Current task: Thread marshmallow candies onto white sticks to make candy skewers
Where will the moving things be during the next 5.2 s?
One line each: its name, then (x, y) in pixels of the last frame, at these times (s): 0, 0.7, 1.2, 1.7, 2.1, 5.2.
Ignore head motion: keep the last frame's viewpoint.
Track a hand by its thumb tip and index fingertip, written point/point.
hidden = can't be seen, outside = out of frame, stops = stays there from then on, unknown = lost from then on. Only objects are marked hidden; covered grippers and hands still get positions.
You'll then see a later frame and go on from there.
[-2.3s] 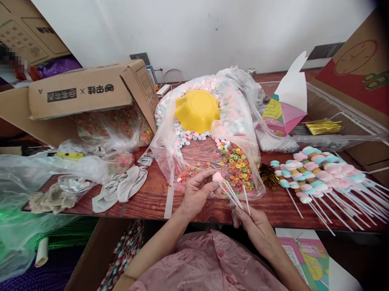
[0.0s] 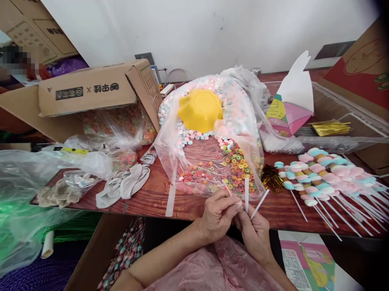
bunch of white sticks: (248, 199) (301, 204) (305, 206) (271, 204) (247, 203) (310, 212)
pink marshmallow: hidden (287, 194) (288, 194) (259, 196) (237, 198) (285, 198)
green candy ring: hidden hidden hidden (230, 175) (223, 180) (283, 191)
left hand: (237, 204)/(242, 200) (212, 170)/(212, 174) (224, 177)/(224, 181) (231, 179)/(229, 176) (225, 183)/(218, 173) (222, 154)/(220, 153)
right hand: (237, 208)/(232, 215) (279, 200)/(273, 202) (280, 201)/(275, 200) unknown

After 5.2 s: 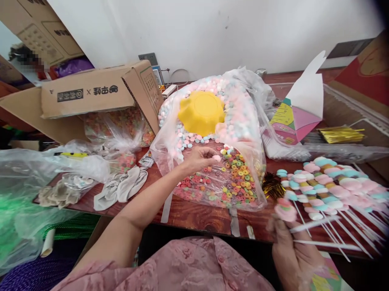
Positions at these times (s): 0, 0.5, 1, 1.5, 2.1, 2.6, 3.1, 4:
bunch of white sticks: (313, 230) (241, 216) (241, 210) (237, 205) (295, 203) (295, 206) (301, 229) (236, 220)
pink marshmallow: (286, 212) (231, 205) (231, 202) (227, 205) (278, 198) (277, 199) (277, 216) (232, 210)
pink marshmallow: (216, 158) (214, 183) (216, 188) (222, 195) (275, 185) (274, 187) (272, 201) (225, 199)
green candy ring: (284, 204) (226, 199) (227, 197) (250, 195) (277, 192) (276, 194) hidden hidden
yellow candy ring: hidden hidden hidden hidden hidden hidden (233, 171) (221, 193)
left hand: (219, 160)/(218, 159) (219, 191)/(213, 180) (216, 191)/(222, 190) (220, 199)/(227, 194) (226, 165)/(227, 166) (224, 169)/(225, 170) (236, 178)/(234, 172) (217, 197)/(227, 198)
right hand: (271, 217)/(271, 211) (243, 223)/(233, 212) (244, 221)/(233, 214) (228, 216)/(222, 210) (275, 206)/(274, 206) (275, 210)/(272, 205) (268, 225)/(265, 218) (246, 227)/(232, 214)

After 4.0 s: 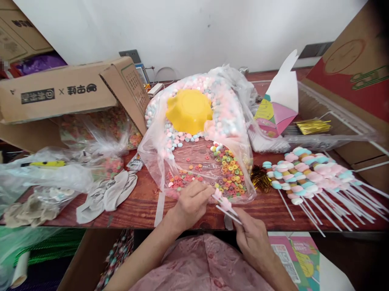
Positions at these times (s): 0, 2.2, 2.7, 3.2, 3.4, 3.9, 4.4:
bunch of white sticks: (230, 214) (273, 198) (272, 198) (270, 199) (270, 198) (270, 201) (237, 201)
pink marshmallow: (226, 205) (258, 195) (258, 195) (257, 195) (256, 195) (254, 199) (230, 202)
pink marshmallow: (218, 195) (255, 185) (254, 185) (252, 185) (252, 185) (249, 187) (222, 193)
blue and white marshmallow: hidden (203, 156) (201, 158) (202, 157) (203, 157) (206, 157) (210, 182)
green candy ring: hidden (257, 190) (256, 190) (254, 190) (254, 191) (251, 193) (226, 198)
yellow candy ring: (213, 189) (253, 179) (251, 179) (249, 179) (249, 179) (246, 181) (217, 189)
left hand: (210, 194)/(220, 194) (200, 159)/(201, 159) (199, 159)/(200, 160) (201, 156)/(201, 160) (203, 160)/(202, 162) (209, 159)/(209, 159) (215, 189)/(213, 176)
right hand: (239, 219)/(226, 209) (255, 203)/(254, 199) unknown

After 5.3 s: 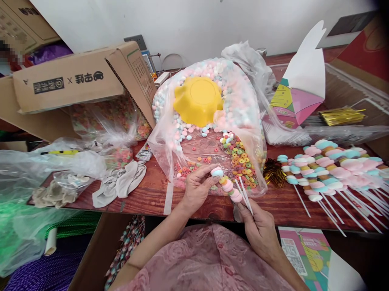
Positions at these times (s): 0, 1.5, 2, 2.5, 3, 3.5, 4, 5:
bunch of white sticks: (244, 196) (247, 203) (287, 206) (340, 210) (315, 203) (318, 202) (323, 221) (289, 201)
left hand: (220, 178)/(219, 166) (230, 171)/(228, 158) (212, 173)/(214, 168) (219, 143)/(220, 150) (219, 147)/(224, 149) (220, 143)/(226, 145) (209, 148)/(207, 151) unknown
right hand: (241, 206)/(233, 199) (246, 211)/(235, 207) unknown

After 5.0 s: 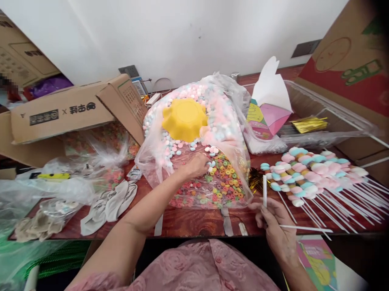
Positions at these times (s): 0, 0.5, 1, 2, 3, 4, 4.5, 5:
bunch of white sticks: (270, 209) (253, 204) (219, 205) (216, 208) (263, 203) (256, 213) (264, 234) (230, 210)
blue and white marshmallow: hidden (207, 173) (192, 186) (198, 191) (254, 197) (249, 201) (252, 209) (222, 202)
right hand: (261, 205)/(260, 201) (250, 214)/(254, 219) (220, 215)/(223, 221) (215, 221)/(209, 221) (248, 210)/(247, 212) (248, 210)/(247, 209) (249, 218)/(249, 216) (229, 218)/(223, 215)

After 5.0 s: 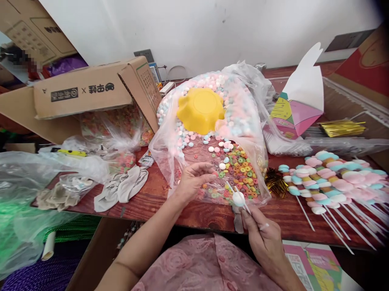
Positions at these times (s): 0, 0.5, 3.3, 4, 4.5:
bunch of white sticks: (247, 208) (241, 211) (292, 217) (244, 214) (239, 216)
blue and white marshmallow: (238, 199) (230, 199) (283, 206) (232, 201) (228, 203)
orange candy ring: (218, 174) (220, 186) (281, 200) (226, 196) (222, 197)
left hand: (217, 177)/(213, 167) (218, 187)/(220, 185) (222, 148)/(224, 149) (215, 182)/(211, 172) (213, 186)/(214, 180)
right hand: (245, 216)/(238, 212) (235, 213)/(233, 220) (277, 216)/(277, 214) (243, 221)/(234, 213) (240, 222)/(233, 227)

